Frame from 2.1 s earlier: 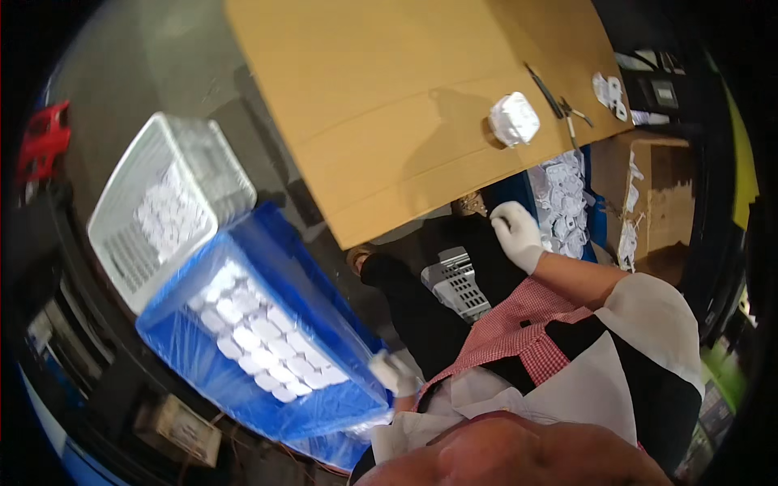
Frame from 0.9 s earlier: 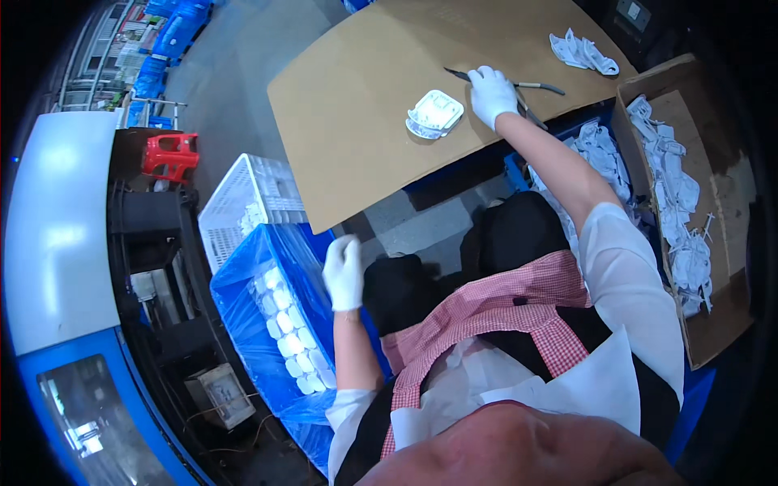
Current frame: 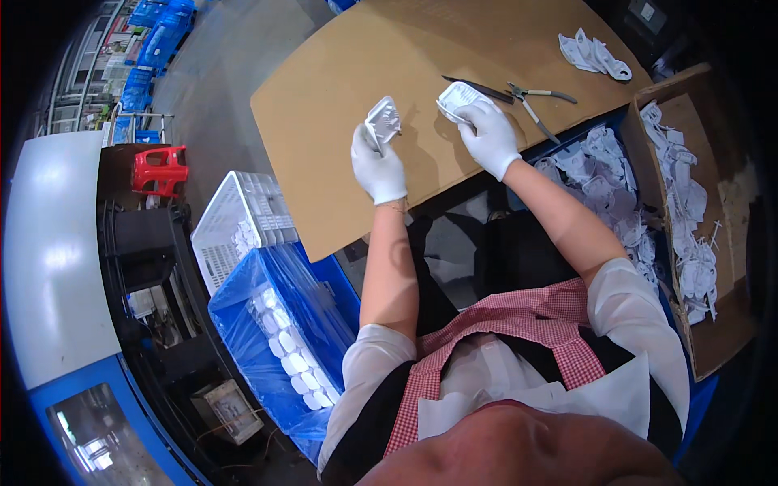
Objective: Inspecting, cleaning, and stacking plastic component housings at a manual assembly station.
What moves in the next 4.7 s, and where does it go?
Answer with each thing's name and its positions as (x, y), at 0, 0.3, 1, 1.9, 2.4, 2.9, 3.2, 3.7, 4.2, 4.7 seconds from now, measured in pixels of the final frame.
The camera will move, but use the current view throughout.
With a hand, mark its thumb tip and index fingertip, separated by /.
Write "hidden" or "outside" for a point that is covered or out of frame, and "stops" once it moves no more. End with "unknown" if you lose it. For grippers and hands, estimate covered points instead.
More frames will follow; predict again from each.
white plastic housing: (383, 123) (401, 149) (425, 138) (432, 145) (433, 153) (446, 163) (450, 161) (445, 181) (459, 176) (428, 153)
small stack of white plastic housings: (459, 102) (468, 109) (475, 97) (476, 106) (468, 106) (468, 106) (468, 106) (468, 106) (468, 106) (469, 94)
left hand: (375, 139)/(356, 127) (381, 163)/(385, 158) (440, 154)/(422, 150) (406, 170)/(412, 166) (412, 183)/(419, 177) (426, 188)/(431, 186) (425, 187)/(430, 184) (427, 191)/(438, 186) (429, 192)/(432, 186) (398, 162)/(397, 150)
right hand: (463, 121)/(460, 112) (438, 140)/(443, 117) (478, 110)/(482, 96) (473, 129)/(472, 120) (469, 151)/(457, 139) (462, 169)/(456, 168) (468, 158)/(462, 157) (460, 179)/(459, 176) (473, 155)/(473, 152) (478, 110)/(481, 100)

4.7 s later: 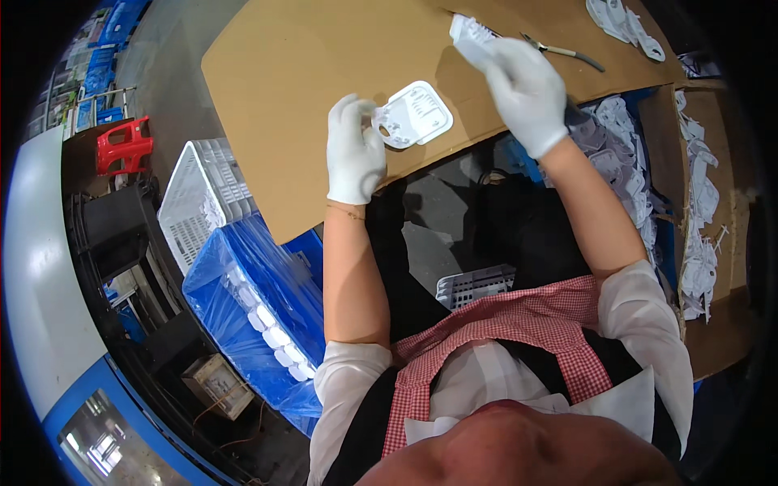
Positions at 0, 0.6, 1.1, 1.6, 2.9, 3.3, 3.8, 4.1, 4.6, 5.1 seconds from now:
white plastic housing: (413, 115) hidden hidden hidden (456, 117) (412, 116) (426, 152) (424, 151) (419, 143) (415, 143)
small stack of white plastic housings: (475, 40) (411, 110) (410, 117) (387, 111) (366, 101) stops
black utility knife: (486, 32) (486, 32) (486, 32) (486, 32) (486, 32) (468, 22) (498, 109) (503, 126) (442, 173) (440, 166)
left hand: (374, 123)/(372, 108) (377, 122)/(377, 114) (381, 121)/(368, 106) (392, 145)/(343, 90) (434, 143)/(405, 105) (372, 123)/(374, 100) (456, 190)/(363, 103) (470, 188)/(368, 124) (479, 193)/(363, 121) (477, 181)/(366, 138)
right hand: (485, 62)/(489, 49) (441, 86)/(429, 90) (443, 89)/(438, 83) (405, 113)/(394, 99) (479, 192)/(492, 239) (479, 35)/(482, 22) (480, 141)/(459, 132) (530, 139)/(514, 93) (488, 186)/(467, 158) (493, 185)/(470, 153)

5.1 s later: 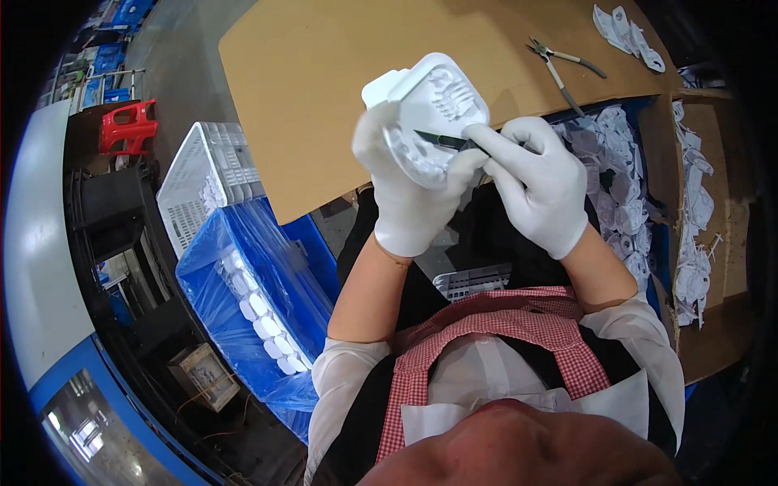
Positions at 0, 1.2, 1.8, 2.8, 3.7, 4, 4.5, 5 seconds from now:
white plastic housing: (435, 118) (429, 120) (382, 109) (324, 184) (330, 187) (336, 180) (334, 177) (365, 155)
black utility knife: (456, 142) (492, 95) stops
left hand: (487, 160)/(393, 107) (465, 162)/(379, 104) (419, 132)/(334, 101) (351, 208)/(290, 188) (356, 211)/(296, 192) (366, 205)/(300, 182) (355, 190)/(301, 173) (397, 174)/(333, 147)
right hand: (502, 166)/(482, 134) (539, 74)/(533, 60) (487, 175)/(484, 171) (450, 162)/(444, 155) (468, 172)/(462, 165) (434, 154)/(430, 148) (547, 155)/(545, 147) (541, 116)/(545, 117)

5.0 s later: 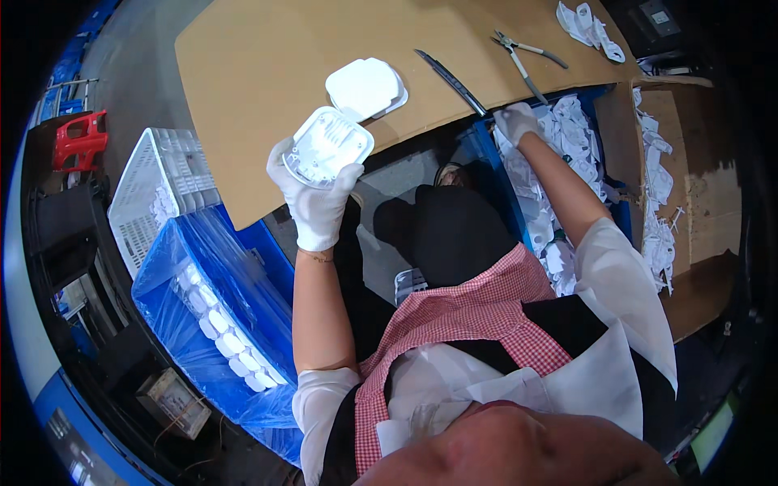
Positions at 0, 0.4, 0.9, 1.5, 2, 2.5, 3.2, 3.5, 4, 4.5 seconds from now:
white plastic housing: (327, 147) (339, 144) (336, 145) (343, 137) (363, 120) (398, 88) (417, 118) (411, 115) (399, 103) (393, 98)
wooden stick with cloth-wrapped tip: hidden hidden hidden hidden hidden (581, 162) (540, 159) (526, 185) (508, 188) (490, 187)
left hand: (361, 166)/(292, 140) (377, 166)/(312, 132) (374, 165)/(302, 134) (386, 160)/(306, 127) (401, 144)/(325, 105) (444, 136)/(352, 73) (460, 201)/(371, 89) (463, 191)/(368, 89) (458, 182)/(357, 85) (444, 157)/(351, 86)
right hand: (497, 107)/(500, 107) (491, 111)/(492, 106) (493, 117)/(496, 117) (509, 103)/(511, 109) (545, 103)/(531, 103) (614, 179)/(600, 177) (617, 185)/(602, 186) (593, 213)/(587, 212) (565, 229)/(564, 220) (538, 236)/(537, 223)

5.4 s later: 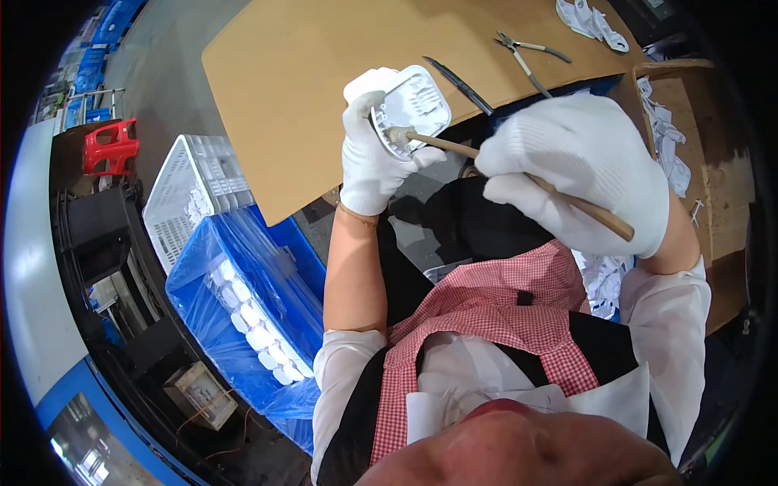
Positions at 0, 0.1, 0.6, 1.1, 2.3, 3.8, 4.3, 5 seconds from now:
white plastic housing: (410, 112) (407, 109) (397, 110) (400, 110) (383, 109) (383, 112) (379, 101) (374, 94)
wooden stick with cloth-wrapped tip: (498, 160) (490, 159) (504, 93) (559, 135) (465, 124) (637, 134) (575, 168) hidden
left hand: (448, 160)/(378, 97) (447, 154)/(377, 96) (442, 147)/(366, 97) (451, 161)/(361, 95) (424, 133)/(350, 104) (417, 147)/(338, 100) (366, 114)/(350, 102) (376, 111)/(341, 88)
right hand: (507, 185)/(503, 166) (497, 186)/(491, 167) (519, 82)/(512, 99) (637, 185)/(623, 174) (509, 134)/(502, 136) (693, 170)/(675, 171) (570, 162)/(568, 157) (524, 94)/(521, 86)

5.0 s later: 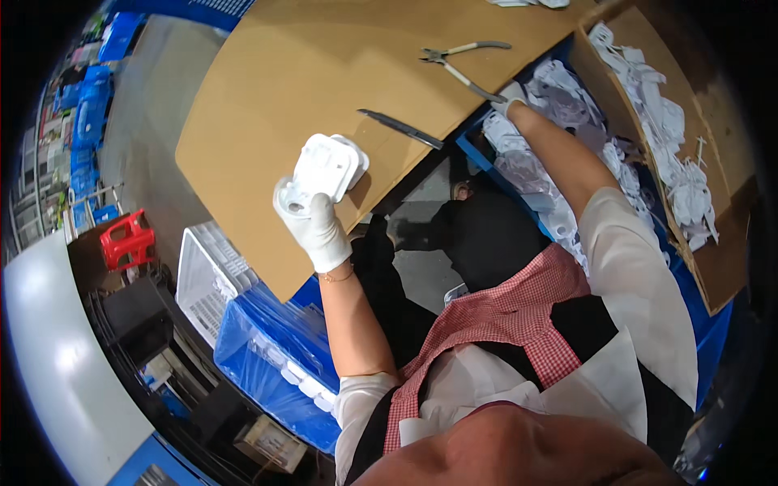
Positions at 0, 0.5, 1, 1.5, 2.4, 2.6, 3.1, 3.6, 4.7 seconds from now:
white plastic housing: (320, 174) (322, 176) (338, 256) (337, 286) (348, 280) (346, 283) (360, 263) (316, 171) (325, 171)
black utility knife: (401, 128) (401, 128) (396, 126) (403, 103) (369, 310) (365, 310) (402, 202) (403, 124) hidden
left hand: (322, 196)/(292, 175) (337, 195)/(287, 178) (386, 270)/(302, 243) (394, 315)/(305, 274) (407, 282)/(327, 279) (400, 282)/(332, 277) (398, 281)/(330, 251) (338, 186)/(290, 164) (351, 241)/(319, 225)
right hand: (486, 89)/(481, 81) (525, 112)/(524, 108) (423, 128)/(422, 108) (426, 111)/(419, 95) (428, 286)/(386, 271) (422, 287)/(382, 275) (406, 221)/(394, 190) (397, 147)/(392, 143) (533, 168)/(534, 159)

